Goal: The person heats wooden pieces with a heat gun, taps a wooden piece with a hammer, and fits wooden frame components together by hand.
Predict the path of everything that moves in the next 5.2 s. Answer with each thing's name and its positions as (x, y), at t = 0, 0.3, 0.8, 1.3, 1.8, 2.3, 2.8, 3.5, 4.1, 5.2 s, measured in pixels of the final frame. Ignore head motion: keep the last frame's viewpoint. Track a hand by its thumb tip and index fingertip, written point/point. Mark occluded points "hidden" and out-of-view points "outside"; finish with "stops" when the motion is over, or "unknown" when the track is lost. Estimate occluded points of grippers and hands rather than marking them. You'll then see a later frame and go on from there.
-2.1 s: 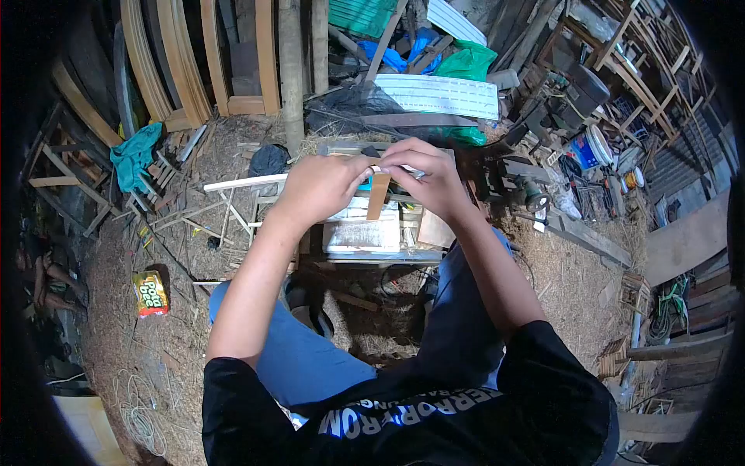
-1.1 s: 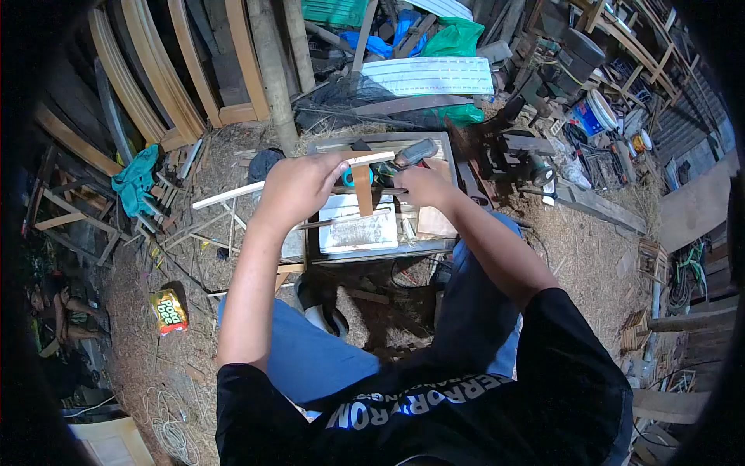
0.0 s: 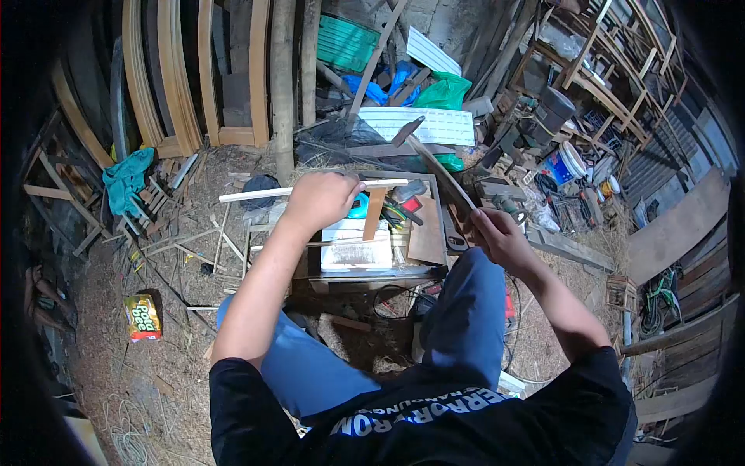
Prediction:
hammer with wooden handle: (438, 170) (426, 191) (426, 192) (426, 183) (426, 181) (425, 197) (430, 173) (424, 203) (442, 154) (434, 198)
right hand: (473, 212)/(468, 233) (469, 226)/(474, 242) (466, 230)/(475, 242) (468, 224)/(476, 238) (468, 223)/(475, 237) (466, 228)/(475, 243) (473, 217)/(479, 232) (465, 233)/(472, 247) (488, 207)/(485, 224) (470, 229)/(476, 248)

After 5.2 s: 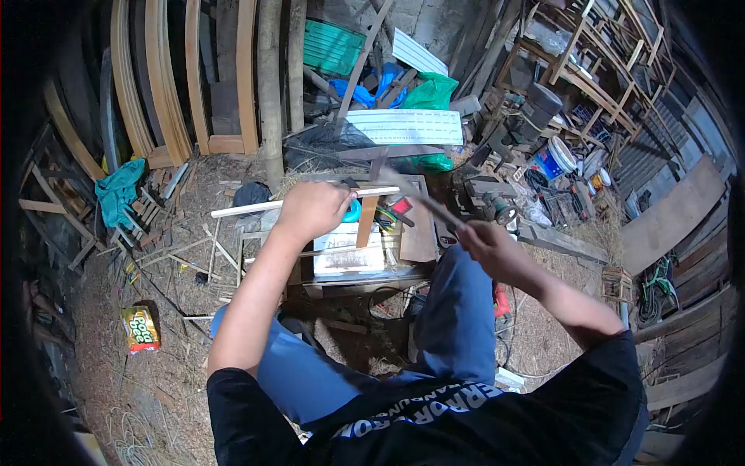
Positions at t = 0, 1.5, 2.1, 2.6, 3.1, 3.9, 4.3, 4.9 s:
U-shaped wooden frame: (365, 220) (379, 219) (378, 165) (391, 180) (380, 170) (373, 179) stops
hammer with wooden handle: (421, 199) (421, 163) (377, 209) stops
left hand: (353, 197)/(341, 199) (373, 202)/(367, 193) (349, 184)/(350, 175) (368, 198)/(375, 188) (334, 172)/(331, 161) (325, 182)/(324, 176) stops
right hand: (459, 228)/(466, 247) (442, 183)/(438, 197) (398, 200)/(403, 201) (421, 167)/(406, 176) (417, 176)/(410, 170) (408, 186)/(412, 179) (406, 188)/(410, 184) (409, 186)/(418, 182)

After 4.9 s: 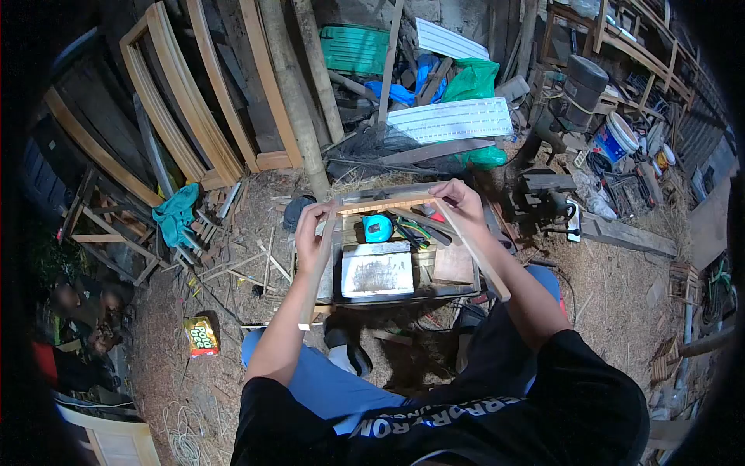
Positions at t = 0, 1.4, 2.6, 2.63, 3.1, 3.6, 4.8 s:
U-shaped wooden frame: (385, 204) (377, 216) (315, 213) (314, 214) (320, 219) (335, 235) (368, 265)
short flat wooden slat: hidden hidden (381, 197) (381, 197) (382, 193) (426, 130) (472, 118)
left hand: (335, 216)/(330, 208) (328, 221)/(333, 222) (275, 222)/(279, 221) (274, 222)/(278, 222) (279, 219)/(283, 219) (294, 217)/(298, 219) (320, 241)/(326, 243)
right hand: (428, 206)/(439, 200) (417, 214)/(417, 202) (393, 205)/(401, 204) (396, 206)/(402, 205) (401, 187)/(403, 185) (439, 150)/(431, 163) (487, 151)/(470, 135)

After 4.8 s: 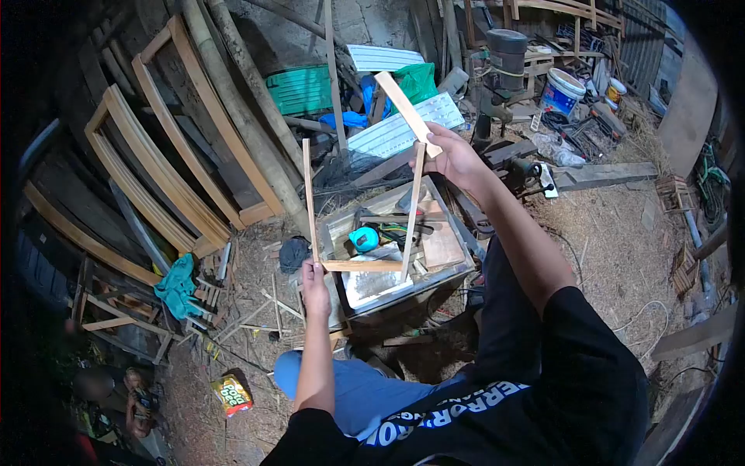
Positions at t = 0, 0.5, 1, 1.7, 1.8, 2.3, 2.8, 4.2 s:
U-shaped wooden frame: (362, 266) (383, 259) (380, 259) (369, 270) (367, 271) (396, 246) (410, 251) (362, 274)
short flat wooden slat: (409, 114) (397, 113) (393, 110) (353, 124) (350, 126) (414, 90) (438, 119) (386, 191)
left hand: (317, 261)/(322, 262) (337, 266)/(339, 264) (333, 247)/(328, 239) (303, 255)/(299, 246) (303, 255)/(300, 248) (339, 224)/(334, 215) (359, 238)/(351, 230) (313, 277)/(305, 269)
right hand: (429, 136)/(412, 129) (415, 132)/(404, 127) (410, 132)/(400, 129) (375, 150)/(366, 142) (373, 152)/(364, 145) (434, 123)/(423, 114) (455, 143)/(443, 136) (386, 207)/(378, 203)

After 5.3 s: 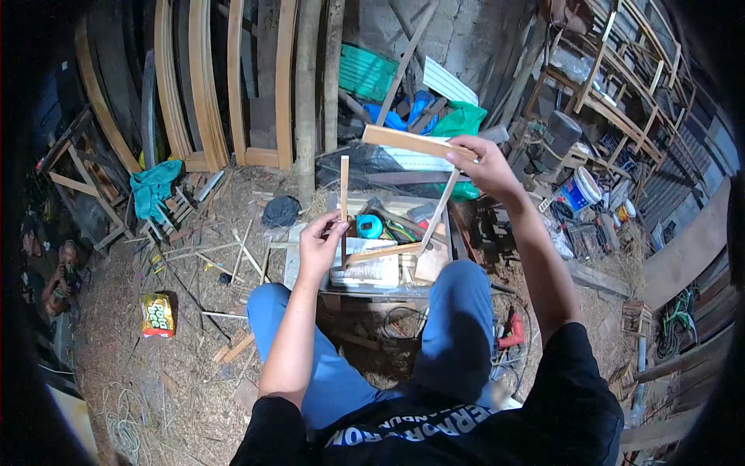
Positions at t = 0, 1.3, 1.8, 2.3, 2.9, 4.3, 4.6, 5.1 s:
U-shaped wooden frame: (383, 252) (389, 256) (392, 255) (392, 256) (405, 254) (412, 260) stops
short flat wooden slat: (418, 143) (411, 168) (416, 176) (414, 176) (405, 169) (414, 169) stops
left hand: (344, 225)/(341, 214) (345, 169)/(349, 161) (354, 171)/(357, 166) (362, 174)/(362, 169) (350, 168)/(348, 174) (356, 165)/(353, 167) stops
right hand: (447, 157)/(447, 149) (442, 179)/(440, 169) (446, 184)/(443, 173) (446, 185)/(444, 176) (460, 179)/(459, 165) (464, 187)/(464, 168) stops

